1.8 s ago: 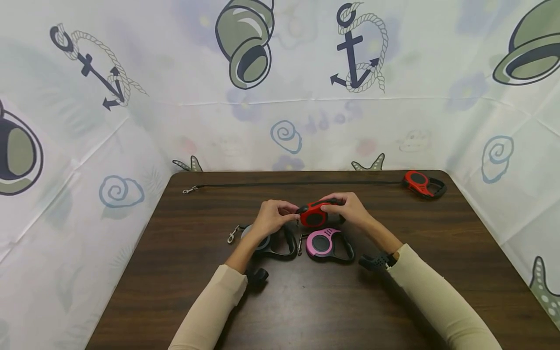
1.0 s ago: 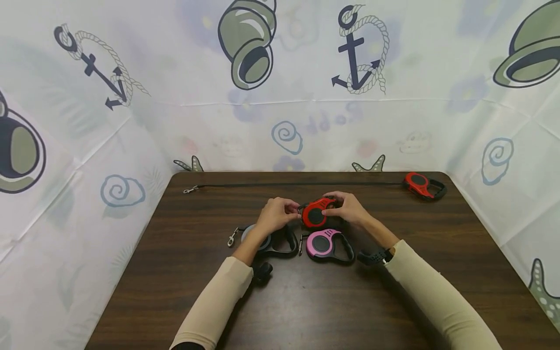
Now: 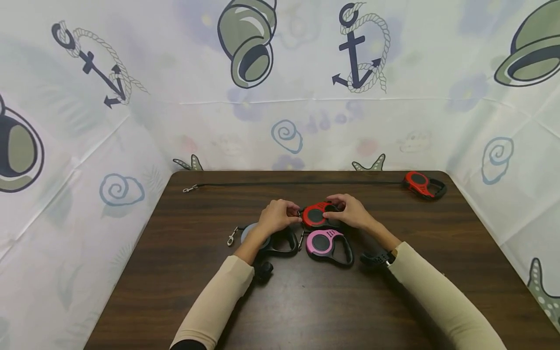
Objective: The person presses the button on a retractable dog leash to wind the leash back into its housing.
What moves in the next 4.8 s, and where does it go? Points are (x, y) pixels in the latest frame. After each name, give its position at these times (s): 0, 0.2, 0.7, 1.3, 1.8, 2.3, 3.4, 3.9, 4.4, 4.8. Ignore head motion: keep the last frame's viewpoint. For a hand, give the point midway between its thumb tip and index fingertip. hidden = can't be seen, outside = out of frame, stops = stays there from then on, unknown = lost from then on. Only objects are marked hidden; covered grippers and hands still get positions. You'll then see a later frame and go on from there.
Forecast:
red retractable dog leash: (424, 184) (424, 184) (424, 184) (424, 184) (424, 184) (424, 184) (423, 191) (423, 194) stops
left hand: (294, 214) (290, 212) (258, 203) (214, 195) (200, 192) (199, 189) (195, 194) (193, 199) (191, 202) (189, 201)
right hand: (319, 207) (326, 205) (352, 204) (384, 199) (406, 195) (410, 195) (414, 197) (416, 199) stops

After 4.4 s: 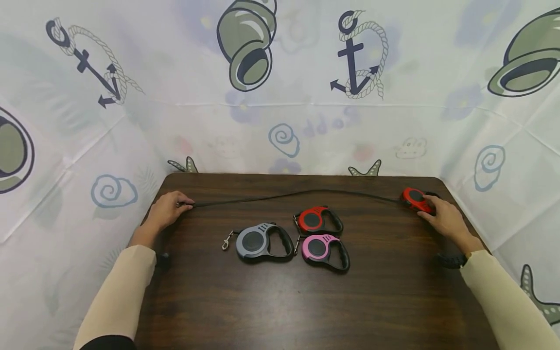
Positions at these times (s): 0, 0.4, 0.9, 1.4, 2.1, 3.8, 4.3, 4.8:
red retractable dog leash: (419, 200) (420, 202) (422, 202) (425, 203) (429, 203) (443, 213) (442, 212) (436, 212)
left hand: (186, 205) (184, 203) (180, 202) (176, 200) (171, 199) (164, 204) (165, 205) (169, 203)

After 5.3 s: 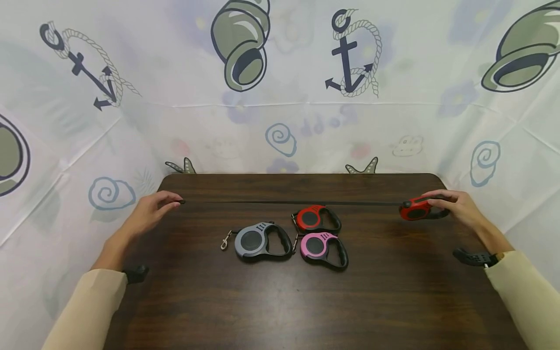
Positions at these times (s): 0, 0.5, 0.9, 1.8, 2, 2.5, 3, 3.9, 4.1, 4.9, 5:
red retractable dog leash: (423, 209) (416, 207) (409, 207) (398, 207) (396, 207) (387, 204) (380, 204) (366, 203) (362, 204) (345, 206) (344, 206)
left hand: (173, 203) (178, 201) (182, 201) (188, 201) (189, 202) (195, 202) (201, 202) (211, 204) (214, 204) (227, 204) (229, 204)
right hand: (420, 198) (412, 197) (404, 197) (392, 197) (390, 197) (381, 196) (374, 196) (360, 196) (357, 197) (340, 199) (338, 199)

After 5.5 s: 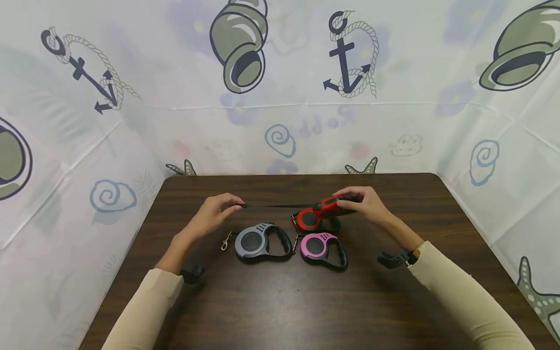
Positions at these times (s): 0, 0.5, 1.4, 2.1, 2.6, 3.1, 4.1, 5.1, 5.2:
red retractable dog leash: (334, 206) (326, 207) (312, 208) (304, 209) (302, 210) (298, 206) (274, 202) (263, 205) (263, 205)
left hand: (235, 207) (240, 209) (254, 211) (266, 214) (269, 214) (270, 209) (247, 202) (237, 205) (237, 204)
right hand: (329, 200) (320, 201) (306, 202) (298, 203) (295, 203) (294, 198) (271, 191) (259, 196) (260, 196)

